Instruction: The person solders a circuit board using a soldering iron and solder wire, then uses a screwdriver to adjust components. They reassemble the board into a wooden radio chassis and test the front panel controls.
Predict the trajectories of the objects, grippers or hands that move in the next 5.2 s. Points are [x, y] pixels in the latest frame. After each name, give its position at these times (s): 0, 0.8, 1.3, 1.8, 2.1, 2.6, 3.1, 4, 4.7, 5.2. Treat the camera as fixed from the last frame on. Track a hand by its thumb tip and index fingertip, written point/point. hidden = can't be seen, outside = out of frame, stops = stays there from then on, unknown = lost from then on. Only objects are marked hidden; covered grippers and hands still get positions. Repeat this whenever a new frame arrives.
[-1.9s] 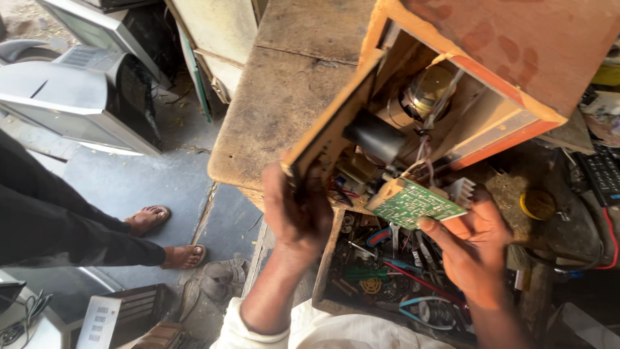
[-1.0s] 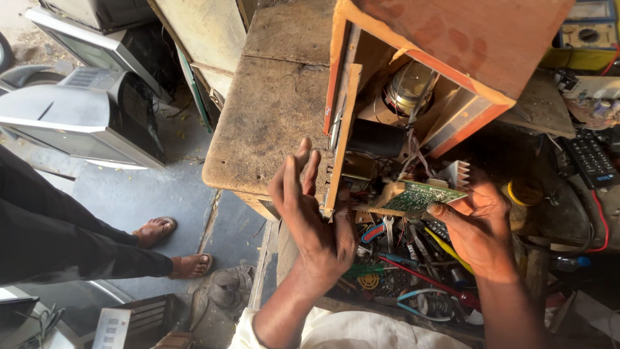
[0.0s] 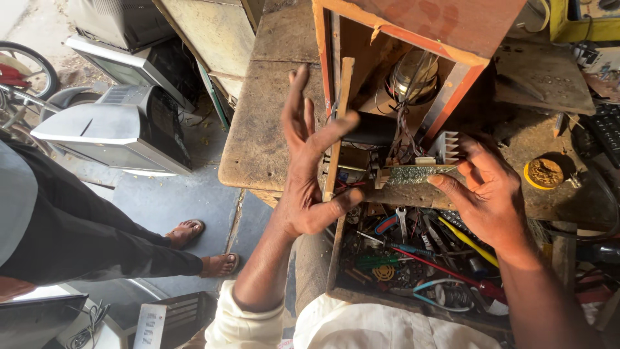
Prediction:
black-faced wooden control panel: [339, 131] [313, 155] [380, 163] [383, 142] [367, 128] [377, 125] [376, 124] [375, 126] [379, 124] [381, 123]
left hand: [360, 196]/[338, 123] [312, 195]/[319, 125] [421, 138]/[395, 98] [394, 108]/[383, 66] [364, 153]/[361, 145] [377, 151]/[366, 164] [375, 156]/[366, 163] [370, 159]/[367, 158] [374, 142]/[367, 164] [367, 142]/[364, 167]
right hand: [435, 180]/[443, 140] [427, 183]/[437, 152] [442, 175]/[472, 135] [388, 171]/[412, 106] [385, 179]/[409, 118] [388, 185]/[409, 126] [389, 184]/[412, 126] [388, 187]/[415, 124] [388, 185]/[417, 125] [388, 187]/[420, 126]

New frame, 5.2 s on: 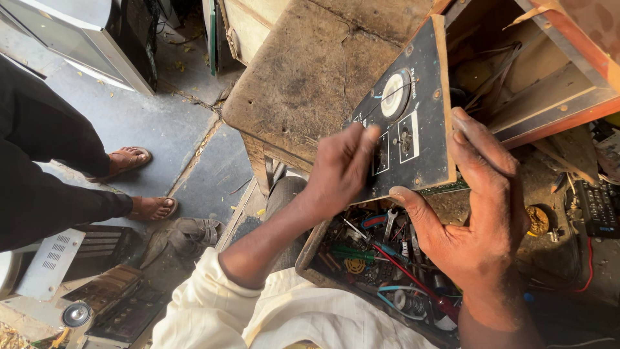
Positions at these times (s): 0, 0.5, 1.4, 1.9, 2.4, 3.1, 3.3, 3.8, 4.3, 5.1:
left hand: [373, 135]/[359, 158] [328, 83]/[324, 74] [402, 159]/[391, 141] [400, 156]/[391, 145] [408, 155]/[389, 147] [402, 159]/[392, 147] [406, 156]/[383, 147] [390, 141]/[372, 141] [330, 85]/[314, 83] [397, 176]/[403, 143]

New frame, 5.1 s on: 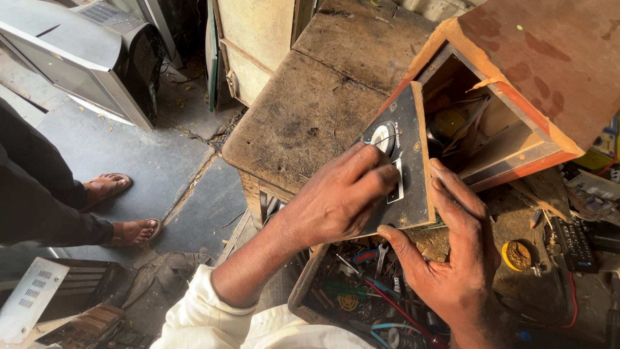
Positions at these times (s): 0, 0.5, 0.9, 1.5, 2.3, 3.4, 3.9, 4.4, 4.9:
black-faced wooden control panel: [399, 165] [393, 162] [390, 162] [396, 159] [391, 160] [365, 163] [378, 199] [358, 171] [325, 145]
green circuit board with heat sink: [427, 224] [427, 224] [427, 224] [427, 224] [427, 224] [427, 224] [427, 224] [390, 226] [382, 213]
left hand: [386, 211]/[391, 180] [395, 177]/[376, 174] [398, 173]/[375, 170] [397, 182]/[382, 169] [375, 148]/[361, 166] [364, 238]/[364, 155] [345, 251]/[355, 201] [335, 226]/[331, 189] [310, 209]/[303, 168]
right hand: [382, 226]/[435, 183] [376, 226]/[429, 181] [373, 228]/[426, 181] [376, 226]/[432, 182] [376, 223]/[432, 180] [360, 233]/[401, 186] [407, 251]/[452, 223] [395, 241]/[420, 211] [378, 228]/[403, 203]

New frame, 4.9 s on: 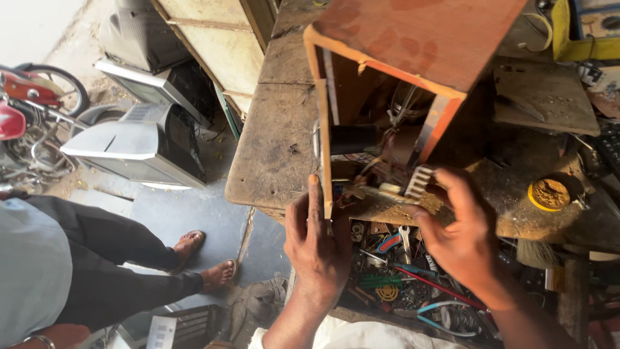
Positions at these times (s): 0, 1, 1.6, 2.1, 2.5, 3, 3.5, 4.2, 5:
black-faced wooden control panel: [325, 150] [294, 155] [291, 152] [289, 154] [284, 163] [287, 170] [311, 155] [383, 155] [490, 221]
green circuit board with heat sink: [392, 196] [373, 170] [371, 168] [367, 164] [368, 165] [371, 155] [390, 156] [433, 166] [433, 166]
left hand: [335, 212]/[310, 179] [319, 202]/[301, 180] [320, 199]/[302, 181] [328, 194]/[279, 172] [321, 199]/[249, 174] [309, 234]/[229, 122] [370, 209]/[260, 129] [464, 183]/[320, 146] [409, 247]/[373, 218]
right hand: [413, 207]/[427, 174] [378, 199]/[354, 168] [385, 195]/[361, 157] [383, 184]/[354, 157] [385, 183]/[364, 151] [384, 136]/[469, 95] [415, 127]/[430, 107] [472, 194]/[498, 132] [510, 221]/[511, 200]

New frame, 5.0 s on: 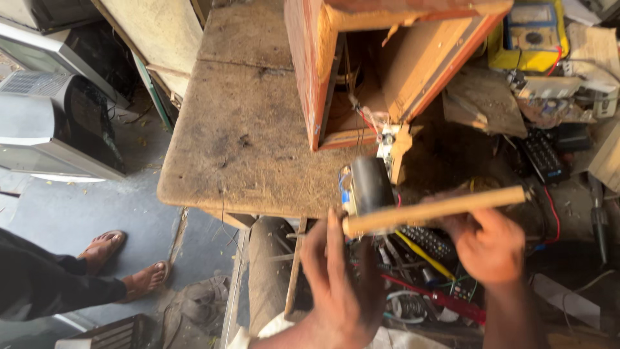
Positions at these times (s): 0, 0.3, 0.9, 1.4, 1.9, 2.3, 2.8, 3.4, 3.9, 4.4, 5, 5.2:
black-faced wooden control panel: [431, 211] [400, 207] [474, 241] [497, 258] [481, 258] [464, 248] [438, 165] [391, 156] [361, 145] [345, 146] [351, 150] [344, 153]
green circuit board with heat sink: [397, 150] [397, 150] [397, 150] [397, 150] [415, 171] [399, 153] [400, 112] [371, 103] [350, 98] hidden hidden hidden
left hand: [361, 239]/[329, 214] [346, 257]/[328, 241] [374, 280]/[370, 232] [363, 170]/[340, 160] [403, 183]/[403, 145] [394, 161]/[387, 121] [394, 135]/[388, 99] [360, 127]/[359, 110] [332, 116]/[341, 108] unknown
right hand: [443, 210]/[445, 191] [380, 269]/[492, 199] [369, 278]/[506, 238] [379, 285]/[520, 251] [377, 277]/[513, 245] [376, 265]/[504, 231] [366, 216]/[474, 154] [336, 199]/[442, 144] [316, 192]/[412, 136] [304, 190]/[394, 139] [303, 190]/[397, 145] [301, 194]/[393, 150]

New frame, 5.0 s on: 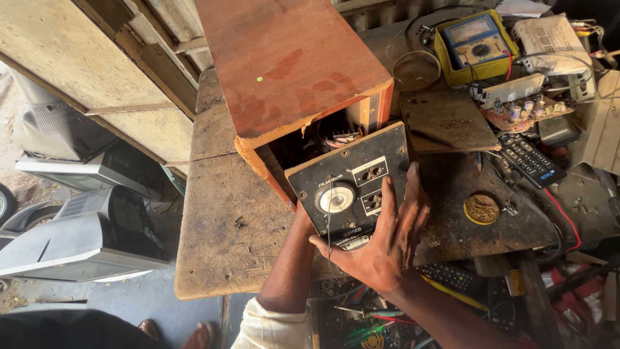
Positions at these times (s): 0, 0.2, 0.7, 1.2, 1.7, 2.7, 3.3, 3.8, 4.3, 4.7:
black-faced wooden control panel: [351, 192] [346, 196] [349, 194] [346, 194] [352, 191] [359, 189] [361, 201] [434, 188] outside outside
green circuit board with heat sink: hidden hidden hidden hidden hidden [337, 144] [341, 149] [395, 134] [490, 118] [492, 113]
right hand: [319, 241]/[390, 177] [318, 246]/[389, 183] [318, 242]/[386, 183] [318, 241]/[381, 184] [320, 241]/[388, 184] [323, 238]/[392, 184] [321, 241]/[391, 195] [384, 256]/[480, 174] [596, 262]/outside outside

